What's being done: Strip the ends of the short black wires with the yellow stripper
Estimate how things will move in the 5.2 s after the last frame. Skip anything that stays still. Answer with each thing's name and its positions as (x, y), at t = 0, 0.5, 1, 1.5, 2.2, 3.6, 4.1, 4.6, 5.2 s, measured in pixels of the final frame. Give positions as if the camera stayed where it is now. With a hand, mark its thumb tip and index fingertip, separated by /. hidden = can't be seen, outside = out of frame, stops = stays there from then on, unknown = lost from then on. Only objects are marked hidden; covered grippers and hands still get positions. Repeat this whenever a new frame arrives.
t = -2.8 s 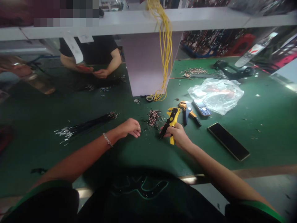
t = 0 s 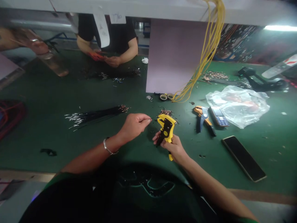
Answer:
short black wire: (152, 120) (154, 125) (153, 123) (152, 122) (159, 134) hidden (161, 131) (160, 130) hidden
left hand: (150, 121)/(152, 122) (153, 126)/(156, 129) (151, 124)/(154, 125) (150, 124)/(152, 128) (159, 136)/(163, 139) (160, 137)/(164, 140) (159, 133)/(158, 140) (159, 131)/(156, 140) (159, 134)/(161, 138)
right hand: (161, 145)/(157, 135) (160, 145)/(157, 136) (161, 147)/(156, 138) (163, 146)/(159, 137) (165, 143)/(163, 133) (164, 142)/(165, 140) (165, 139)/(168, 138) (165, 139)/(166, 136) (165, 141)/(164, 134)

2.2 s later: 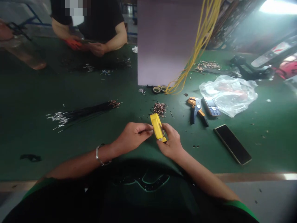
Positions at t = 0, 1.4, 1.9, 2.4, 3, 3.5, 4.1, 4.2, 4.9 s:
yellow and black wire stripper: (158, 127) (155, 128) (159, 124) (158, 124) (156, 126) (156, 125) (160, 121) (160, 121) (170, 122)
short black wire: (153, 129) hidden (155, 126) (153, 125) hidden hidden (155, 124) (154, 124) (150, 118)
left hand: (152, 132)/(157, 134) (154, 132)/(158, 135) (152, 128)/(152, 135) (152, 127)/(150, 136) (152, 130)/(155, 133) (154, 129)/(155, 135) (151, 125)/(155, 126) (151, 124)/(154, 125) (146, 118)/(148, 120)
right hand: (159, 138)/(157, 127) (158, 137)/(159, 135) (160, 134)/(162, 133) (159, 134)/(160, 131) (159, 136)/(158, 129) (158, 135)/(159, 134) (158, 130)/(164, 133) (158, 129)/(164, 132) (164, 133)/(164, 130)

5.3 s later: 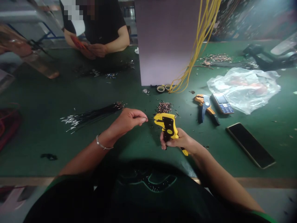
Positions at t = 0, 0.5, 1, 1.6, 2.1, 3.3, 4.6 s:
yellow and black wire stripper: (168, 129) (170, 131) (170, 131) (170, 131) (170, 131) (176, 121) (178, 121)
short black wire: (148, 120) (149, 122) (149, 123) (148, 123) (148, 122) (147, 117) (155, 122)
left hand: (146, 119)/(148, 121) (146, 122)/(149, 124) (146, 122)/(148, 124) (146, 123)/(148, 124) (146, 122)/(148, 124) (145, 118)/(146, 119) (151, 124)/(153, 125)
right hand: (167, 145)/(163, 140) (168, 149)/(162, 144) (166, 148)/(163, 144) (165, 147)/(164, 144) (163, 146)/(166, 147) (169, 136)/(170, 133) (167, 137)/(165, 130)

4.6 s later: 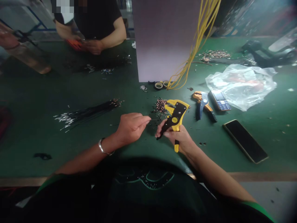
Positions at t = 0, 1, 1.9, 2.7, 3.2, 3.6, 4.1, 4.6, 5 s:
yellow and black wire stripper: (175, 118) (181, 120) (180, 119) (167, 129) (167, 130) (167, 130) (168, 130) (168, 131) (165, 131)
short black wire: (153, 120) (160, 132) (153, 124) (149, 119) stops
left hand: (148, 121)/(150, 122) (156, 134)/(157, 139) (151, 123)/(152, 125) (146, 118)/(148, 119) stops
right hand: (164, 135)/(163, 128) (165, 131)/(167, 129) (169, 136)/(168, 128) (163, 149)/(158, 143) (164, 150)/(158, 143) (162, 149)/(158, 143) (162, 148)/(159, 143) (160, 147)/(161, 145) (156, 143)/(161, 144)

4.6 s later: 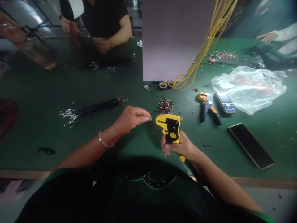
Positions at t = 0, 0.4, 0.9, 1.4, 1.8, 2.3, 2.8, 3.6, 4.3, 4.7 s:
yellow and black wire stripper: (172, 131) (169, 131) (167, 131) (177, 122) (176, 123) (176, 121) (179, 122) (174, 122) (166, 125) (165, 125)
short black wire: (152, 119) (151, 117) (151, 117) (147, 114) (151, 114) (153, 116) (162, 133) (162, 134) (164, 137) (164, 137)
left hand: (150, 119)/(151, 120) (149, 118)/(151, 118) (150, 117)/(151, 117) (147, 113)/(149, 114) (148, 114)/(149, 116) (150, 118)/(153, 121) (160, 132)/(160, 137) (160, 134)/(161, 137) (161, 138)/(163, 142) (161, 139)/(164, 143)
right hand: (163, 147)/(165, 145) (160, 143)/(164, 144) (159, 144)/(164, 144) (169, 138)/(171, 135) (167, 139)/(165, 133) (166, 137)/(165, 129) (166, 135)/(168, 132) (167, 136)/(166, 131) (169, 138)/(171, 133) (168, 138)/(169, 131)

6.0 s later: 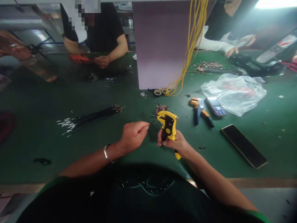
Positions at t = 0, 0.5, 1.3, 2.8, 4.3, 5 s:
yellow and black wire stripper: (168, 128) (168, 130) (169, 133) (162, 135) (160, 132) (162, 131)
left hand: (147, 126)/(150, 127) (146, 123)/(149, 123) (147, 124)/(150, 124) (146, 121)/(148, 122) stops
right hand: (162, 144)/(162, 139) (166, 150)/(160, 144) (165, 152)/(160, 147) (162, 150)/(160, 146) (161, 147)/(160, 143) (162, 147)/(161, 142)

